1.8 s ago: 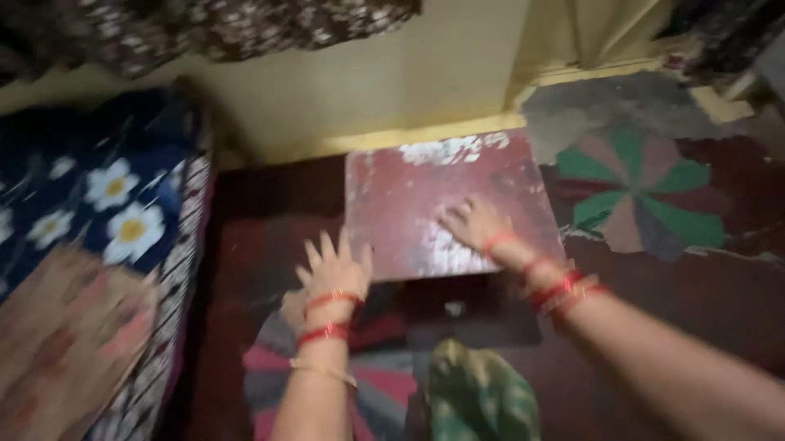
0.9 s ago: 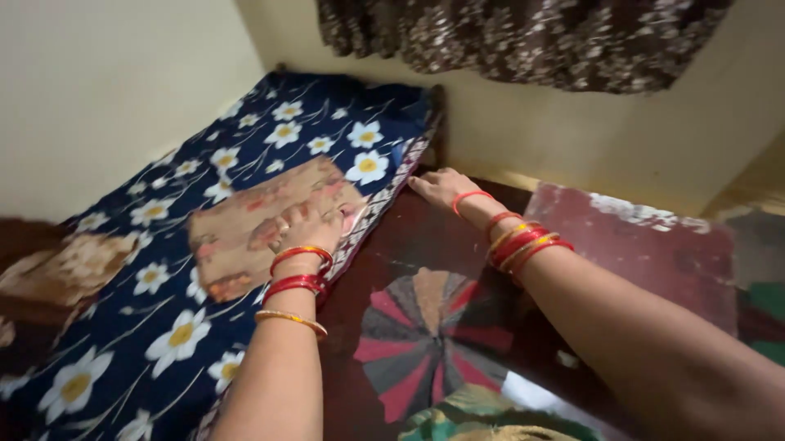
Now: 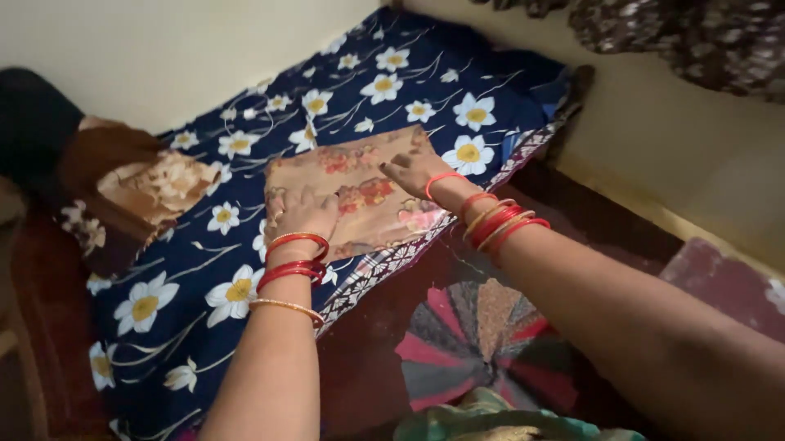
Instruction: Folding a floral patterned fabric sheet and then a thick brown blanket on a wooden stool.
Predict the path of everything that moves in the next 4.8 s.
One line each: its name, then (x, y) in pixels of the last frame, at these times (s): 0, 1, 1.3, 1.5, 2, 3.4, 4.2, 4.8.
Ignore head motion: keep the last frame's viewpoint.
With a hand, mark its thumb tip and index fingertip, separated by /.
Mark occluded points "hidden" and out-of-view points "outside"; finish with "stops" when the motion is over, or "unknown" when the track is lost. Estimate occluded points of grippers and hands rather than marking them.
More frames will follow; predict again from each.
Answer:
tan floral patterned sheet: (358, 195) (358, 195) (358, 195) (358, 195) (358, 195) (386, 225) (410, 190) (399, 167)
left hand: (331, 198)/(307, 188) (338, 190)/(319, 188) (357, 210)/(338, 203) (363, 228)/(351, 217) (378, 256)/(366, 238) (351, 248)/(342, 249) (355, 200)/(351, 191) (374, 141)/(359, 121)
right hand: (384, 167)/(393, 164) (361, 173)/(370, 163) (368, 198)/(375, 185) (375, 217)/(383, 199) (397, 262)/(387, 234) (434, 196)/(455, 177) (383, 174)/(378, 136) (398, 109)/(402, 91)

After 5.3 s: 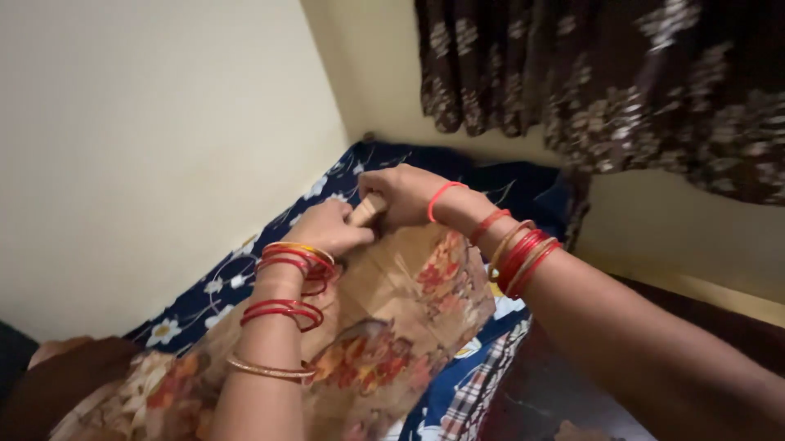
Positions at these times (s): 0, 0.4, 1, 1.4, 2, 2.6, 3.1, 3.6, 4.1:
tan floral patterned sheet: (356, 343) (355, 339) (520, 423) outside outside outside outside outside outside
left hand: (366, 237)/(350, 231) (350, 229)/(346, 230) (493, 225)/(504, 201) (583, 243)/(594, 212) (675, 237)/(673, 224) (712, 304)/(688, 292) (699, 296)/(689, 295) (778, 352)/(752, 309) outside/(778, 349)
right hand: (381, 235)/(372, 202) (414, 225)/(409, 185) (575, 264)/(584, 216) outside/(782, 372) outside outside outside outside outside

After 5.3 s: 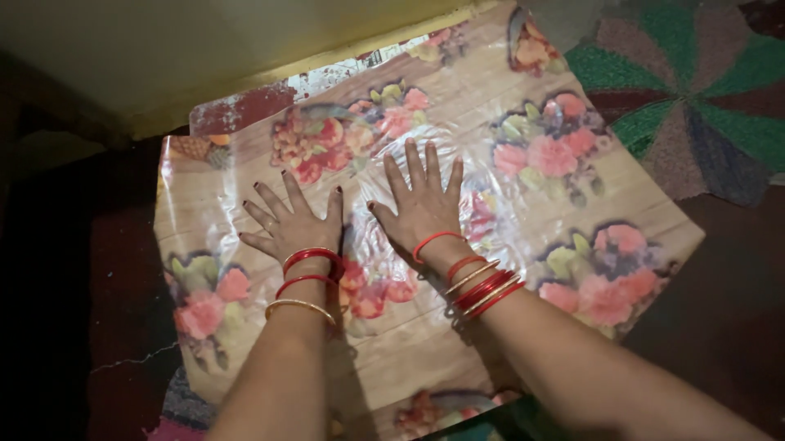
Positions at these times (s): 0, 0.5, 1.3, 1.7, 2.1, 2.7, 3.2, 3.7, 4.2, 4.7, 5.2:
tan floral patterned sheet: (411, 245) (416, 239) (394, 234) (403, 231) (391, 230) (383, 232) (380, 206) (380, 206) (376, 192) (348, 187) (342, 179)
left hand: (340, 193)/(284, 172) (346, 192)/(290, 169) (396, 195)/(347, 166) (470, 189)/(456, 151) (265, 200)/(225, 187) (293, 178)/(242, 160) (306, 156)/(273, 132) (298, 152)/(263, 124) (298, 150)/(254, 128) (294, 118)/(270, 85) (299, 109)/(275, 83)
right hand: (374, 204)/(390, 152) (382, 193)/(396, 145) (504, 168)/(540, 125) (475, 183)/(467, 147) (444, 144)/(462, 100) (426, 119)/(435, 82) (423, 115)/(437, 73) (416, 107)/(429, 65) (403, 113)/(413, 70) (303, 113)/(300, 83) (304, 103)/(311, 73)

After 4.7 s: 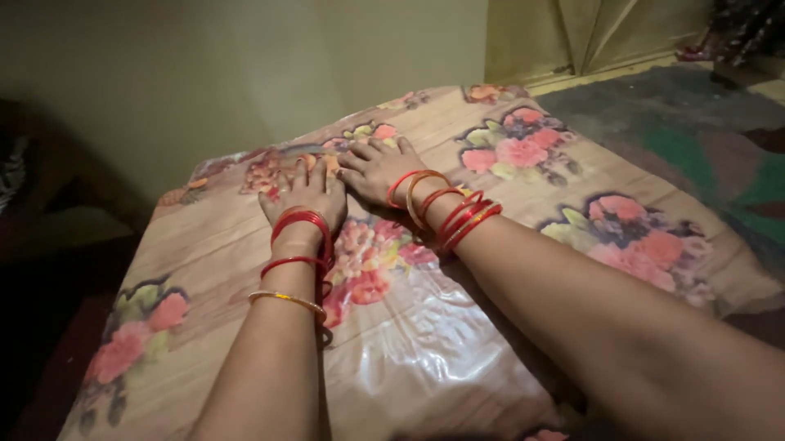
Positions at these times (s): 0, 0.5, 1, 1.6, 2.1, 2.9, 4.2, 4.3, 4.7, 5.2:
tan floral patterned sheet: (380, 243) (374, 237) (370, 252) (370, 252) (370, 252) (365, 266) (388, 257) (386, 252) (381, 240) (376, 226)
left hand: (337, 181)/(318, 158) (341, 177)/(321, 159) (268, 217)/(228, 200) (292, 188)/(259, 182) (302, 186)/(273, 172) (296, 178)/(249, 158) (343, 196)/(328, 177) (344, 200)/(327, 178) (357, 235)/(336, 215) (336, 240)/(309, 223)
right hand: (345, 176)/(343, 157) (346, 170)/(352, 151) (386, 171)/(401, 142) (374, 164)/(385, 144) (379, 153)/(391, 152) (371, 134)/(382, 121) (387, 222)/(388, 184) (387, 211)/(393, 176) (382, 230)/(389, 198) (347, 246)/(350, 217)

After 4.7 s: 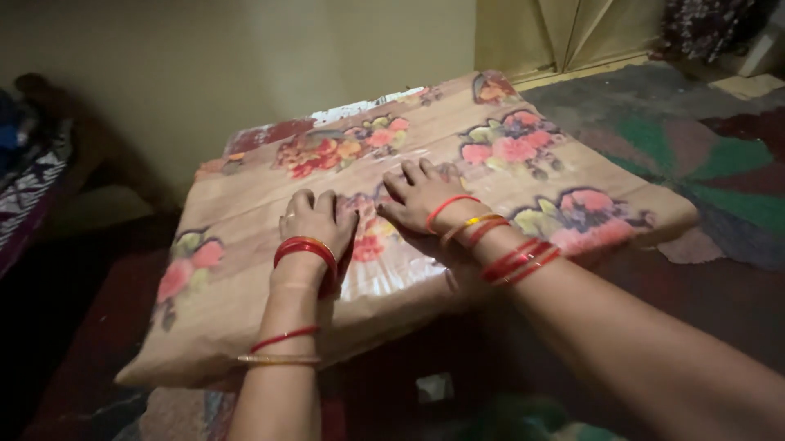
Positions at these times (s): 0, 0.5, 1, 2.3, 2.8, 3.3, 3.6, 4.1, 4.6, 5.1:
tan floral patterned sheet: (378, 220) (373, 203) stops
left hand: (353, 215)/(330, 194) (331, 220)/(302, 201) (306, 236)/(258, 219) (318, 224)/(264, 214) (376, 222)/(332, 197) (361, 221)/(334, 208) (370, 238)/(341, 220) (366, 245)/(335, 222) (171, 271)/(142, 246) outside
right hand: (379, 209)/(387, 177) (342, 225)/(346, 195) (373, 225)/(369, 191) (424, 201)/(431, 165) (397, 222)/(401, 186) (430, 214)/(433, 181) (429, 213)/(432, 182) (426, 215)/(428, 182) (234, 227)/(246, 193) outside

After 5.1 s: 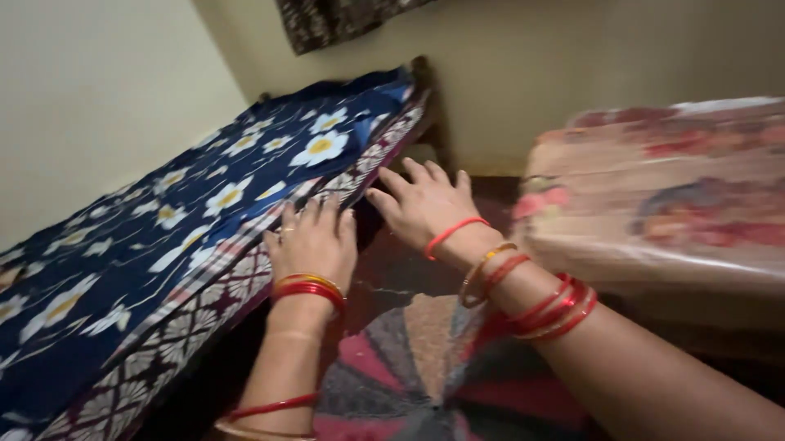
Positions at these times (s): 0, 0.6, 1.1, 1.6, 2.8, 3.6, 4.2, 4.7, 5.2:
left hand: (349, 215)/(331, 196) (202, 247)/(188, 230) (177, 253)/(162, 235) (69, 273)/(43, 260) outside outside outside outside (1, 285)/outside
right hand: (376, 201)/(383, 171) (212, 232)/(224, 207) (177, 225)/(192, 208) (100, 241)/(119, 230) outside outside outside outside/(3, 246) (1, 278)/(8, 274)

